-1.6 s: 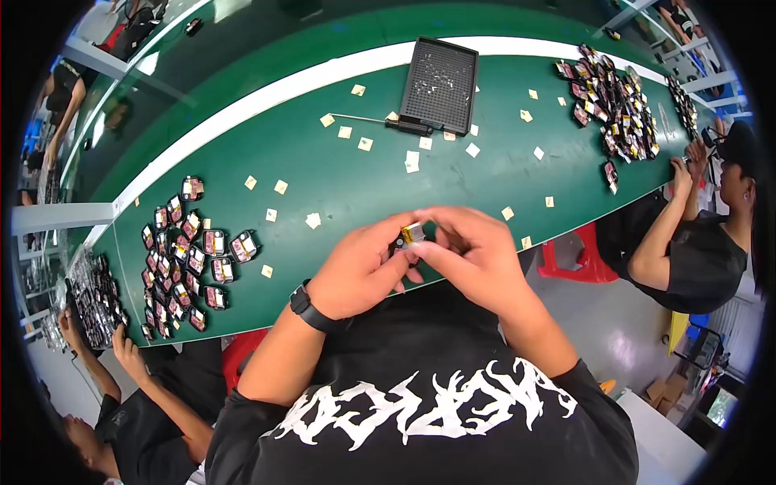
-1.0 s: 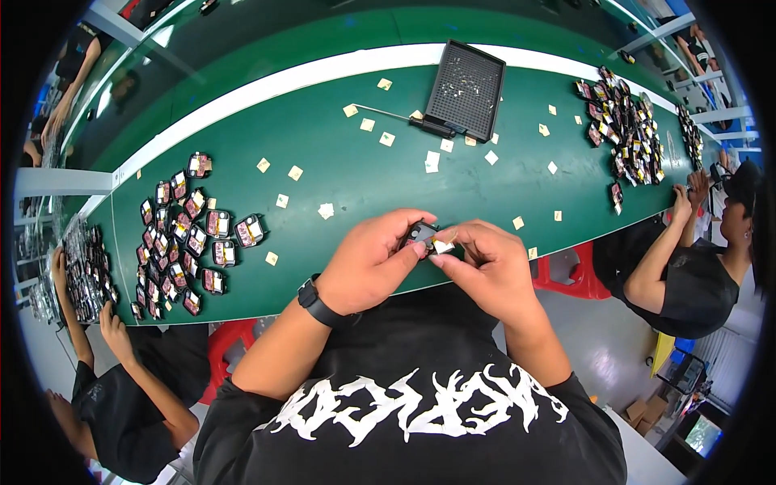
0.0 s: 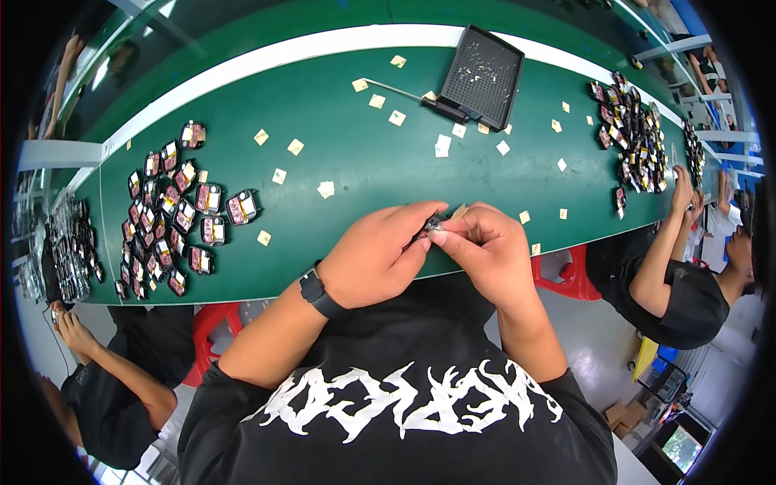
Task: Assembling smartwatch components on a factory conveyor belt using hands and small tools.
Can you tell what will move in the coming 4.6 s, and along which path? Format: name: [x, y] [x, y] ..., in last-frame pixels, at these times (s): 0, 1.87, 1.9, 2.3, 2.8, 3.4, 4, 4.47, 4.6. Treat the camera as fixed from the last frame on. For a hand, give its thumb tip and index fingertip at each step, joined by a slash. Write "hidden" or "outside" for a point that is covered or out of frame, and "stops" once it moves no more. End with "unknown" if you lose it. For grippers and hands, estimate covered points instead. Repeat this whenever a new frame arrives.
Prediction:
black smartwatch case with red circuit board: [434, 224] [396, 241] [397, 241] [390, 250] [395, 268] [367, 258] [288, 279] [217, 213] [194, 206]
black smartwatch case with red circuit board: [620, 199] [620, 199] [620, 199] [623, 203] [626, 209] [625, 202] [628, 198] [567, 212] [531, 224]
left hand: [422, 242]/[442, 203] [408, 244]/[420, 239] [408, 244]/[421, 239] [377, 274]/[409, 216] [376, 279]/[405, 224] [357, 267]/[372, 220] [268, 330]/[285, 228] [220, 222]/[210, 210] [198, 209]/[188, 202]
right hand: [439, 235]/[440, 232] [544, 218]/[539, 209] [546, 216]/[542, 208] [616, 198]/[628, 189] [620, 202]/[628, 198] [622, 206]/[628, 199] [627, 211]/[634, 201] [573, 227]/[575, 210] [534, 230]/[536, 221]

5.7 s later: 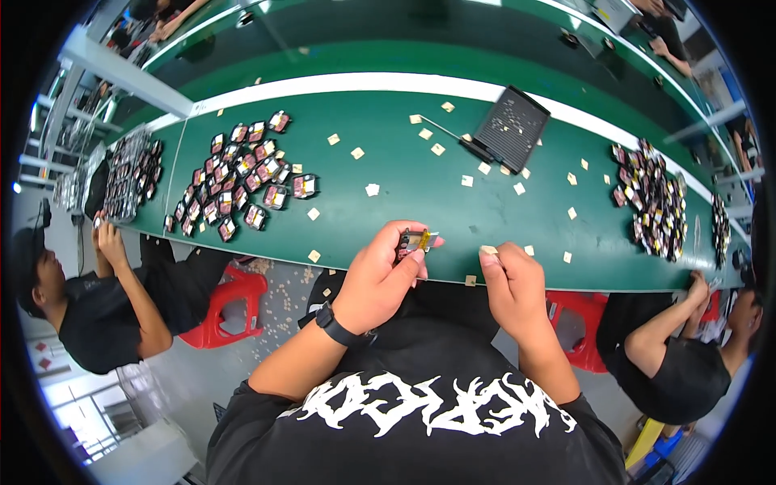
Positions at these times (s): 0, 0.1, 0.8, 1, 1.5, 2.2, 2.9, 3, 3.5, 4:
black smartwatch case with red circuit board: [413, 241] [433, 247] [466, 251] [464, 235] [431, 223] [403, 233] [420, 248] [420, 248] [435, 259] [437, 275]
metal tweezers: hidden hidden [480, 279] [468, 282] [460, 264] [454, 273] [474, 284] [473, 284] [471, 295] [470, 286]
small cream adhesive backing square: hidden hidden hidden hidden hidden [435, 254] [441, 267] [439, 268] [439, 276] hidden
left hand: [418, 254]/[424, 226] [427, 260]/[435, 233] [441, 258]/[461, 230] [441, 249]/[467, 217] [420, 245]/[441, 215] [394, 264]/[429, 224] [409, 271]/[436, 238] [410, 268]/[437, 235] [419, 279]/[452, 244] [417, 294]/[450, 262]
right hand: [484, 258]/[491, 270] [488, 259]/[502, 292] [470, 279]/[475, 278] [456, 270]/[466, 274] [441, 258]/[453, 261] [430, 271]/[440, 248] [443, 275]/[445, 269] [444, 276]/[445, 269] [439, 282]/[439, 272] [436, 282]/[456, 270]

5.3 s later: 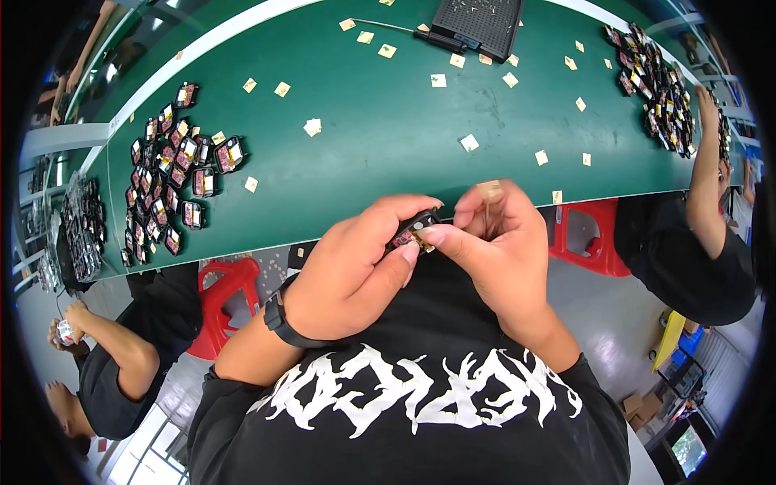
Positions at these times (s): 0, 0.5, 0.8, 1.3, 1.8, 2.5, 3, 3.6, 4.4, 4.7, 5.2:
black smartwatch case with red circuit board: [416, 229] [398, 231] [393, 252] [397, 274] [399, 284] [404, 283] [418, 292] [429, 299] [431, 292] [428, 289] [425, 288]
metal tweezers: [487, 218] [512, 242] [527, 257] [490, 326] [510, 308] [457, 301] [445, 317] [450, 326] [452, 320] [446, 316] [446, 315]
small cream adhesive backing square: [490, 190] [486, 169] [472, 225] [439, 328] [454, 340] hidden hidden hidden hidden hidden hidden
left hand: [410, 247]/[428, 204] [389, 241]/[409, 187] [369, 283]/[412, 200] [388, 301]/[409, 215] [353, 317]/[406, 231] [390, 284]/[413, 230] [401, 292]/[425, 250] [411, 295]/[436, 254] [417, 283]/[441, 254] stops
right hand: [434, 227]/[461, 213] [464, 207]/[473, 189] [487, 247]/[515, 249] [472, 321]/[501, 300] [474, 330]/[459, 323] [478, 306]/[479, 286] [466, 318]/[464, 294] [476, 326]/[472, 308] [472, 321]/[471, 299] [476, 319]/[469, 295] [473, 311]/[468, 292]

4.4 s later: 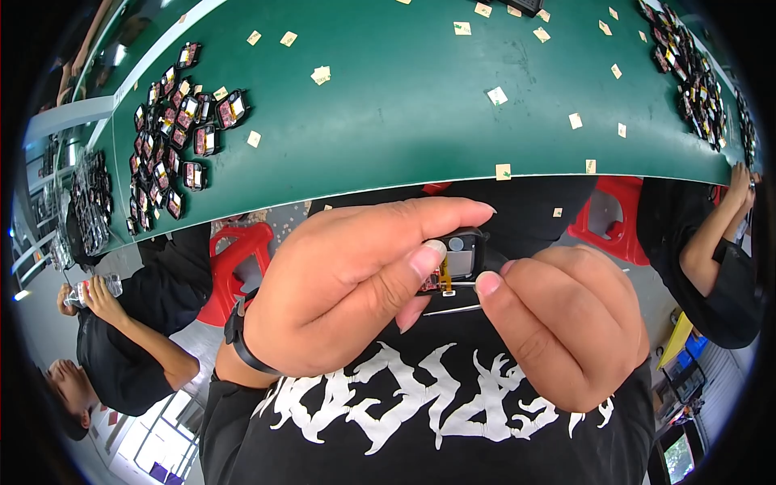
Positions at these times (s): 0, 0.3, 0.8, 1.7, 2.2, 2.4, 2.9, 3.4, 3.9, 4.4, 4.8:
black smartwatch case with red circuit board: [449, 259] [444, 257] [442, 255] [438, 258] [428, 259] [429, 261] [429, 260] [433, 269] [437, 264] [442, 256] [428, 232]
metal tweezers: [470, 295] [464, 289] [464, 289] [456, 291] [452, 292] [448, 295] [447, 292] [446, 303] [454, 300] [461, 290] [486, 292]
left hand: [432, 248]/[462, 215] [429, 248]/[462, 216] [429, 242]/[459, 213] [418, 247]/[452, 222] [412, 249]/[447, 220] [412, 253]/[447, 223] [413, 251]/[447, 222] [417, 260]/[451, 231] [418, 250]/[452, 226] [434, 265]/[467, 224] [419, 247]/[438, 197]
right hand: [494, 298]/[496, 272] [498, 296]/[493, 267] [495, 286]/[492, 262] [486, 295]/[481, 269] [486, 297]/[480, 271] [473, 297]/[470, 273] [476, 302]/[469, 272] [478, 312]/[467, 283] [480, 308]/[475, 280] [494, 297]/[489, 269] [502, 290]/[503, 268]

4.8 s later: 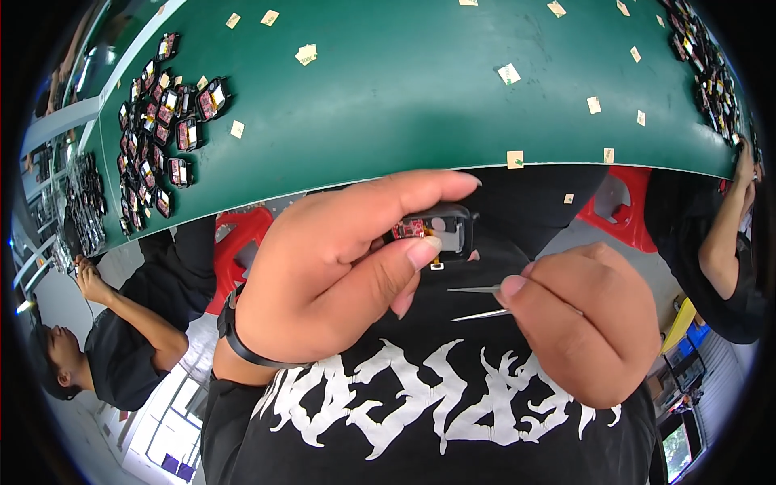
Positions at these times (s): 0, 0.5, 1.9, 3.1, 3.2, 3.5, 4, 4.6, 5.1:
black smartwatch case with red circuit board: [433, 232] [445, 251] [475, 282] [435, 202] [433, 201] [403, 192] [154, 123] [212, 95] hidden
black smartwatch case with red circuit board: hidden hidden hidden hidden hidden hidden hidden [695, 101] [634, 91]
black smartwatch case with red circuit board: hidden hidden hidden hidden hidden hidden hidden [707, 115] [662, 106]
metal tweezers: [497, 301] [481, 293] [485, 311] [517, 229] [519, 225] [485, 211] [647, 143] [689, 124] [636, 137]
left hand: [423, 251]/[443, 190] [416, 274]/[448, 199] [382, 295]/[492, 233] [397, 224]/[440, 156] [394, 228]/[442, 155] [368, 217]/[407, 151] [156, 130]/[148, 119] [214, 108]/[209, 81] [458, 146]/[472, 126]
right hand: [514, 295]/[518, 277] [507, 305]/[509, 270] [512, 323]/[517, 297] [454, 245]/[451, 155] [449, 248]/[452, 155] [422, 230]/[417, 140] [704, 135]/[715, 114] [692, 126]/[701, 115] [642, 118]/[653, 110]

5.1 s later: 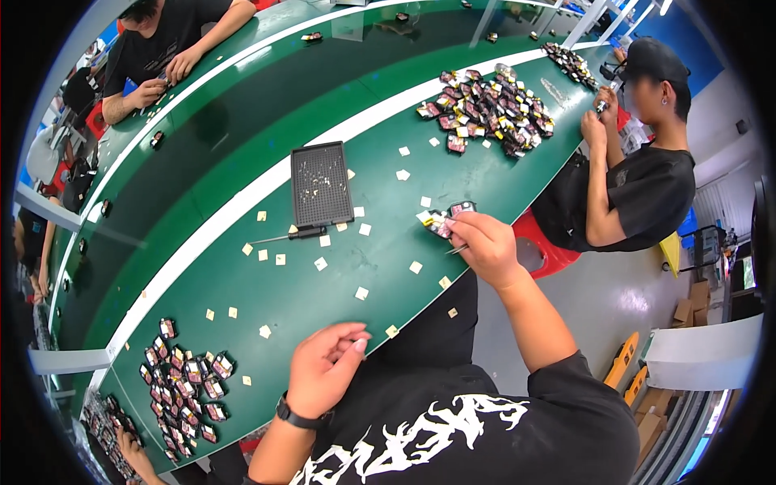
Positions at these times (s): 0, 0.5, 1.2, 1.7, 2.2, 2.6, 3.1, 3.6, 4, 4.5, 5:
black smartwatch case with red circuit board: [439, 223] [361, 293] [361, 304] [366, 306] [364, 308] [378, 284] [385, 283] [376, 280] [379, 272] [375, 270] [367, 268]
metal tweezers: [458, 249] [405, 313] [386, 313] [403, 317] [417, 304] hidden hidden hidden hidden hidden hidden
left hand: [359, 344]/[361, 328] [357, 301]/[366, 285] [368, 311]/[366, 296] [366, 317]/[368, 298] [365, 314]/[375, 299] [379, 290]/[393, 282] [380, 294]/[389, 266] [372, 288]/[387, 274] [372, 280]/[388, 270] [371, 282]/[385, 256] [364, 284]/[377, 255]
right hand: [457, 231]/[455, 224] [396, 313]/[387, 296] [390, 320]/[389, 314] [382, 317]/[400, 312] [396, 306]/[408, 298] [392, 283]/[391, 276] [404, 289]/[387, 266] [392, 289]/[394, 282] [391, 282]/[393, 272] [391, 279]/[386, 269] [382, 275]/[379, 267]

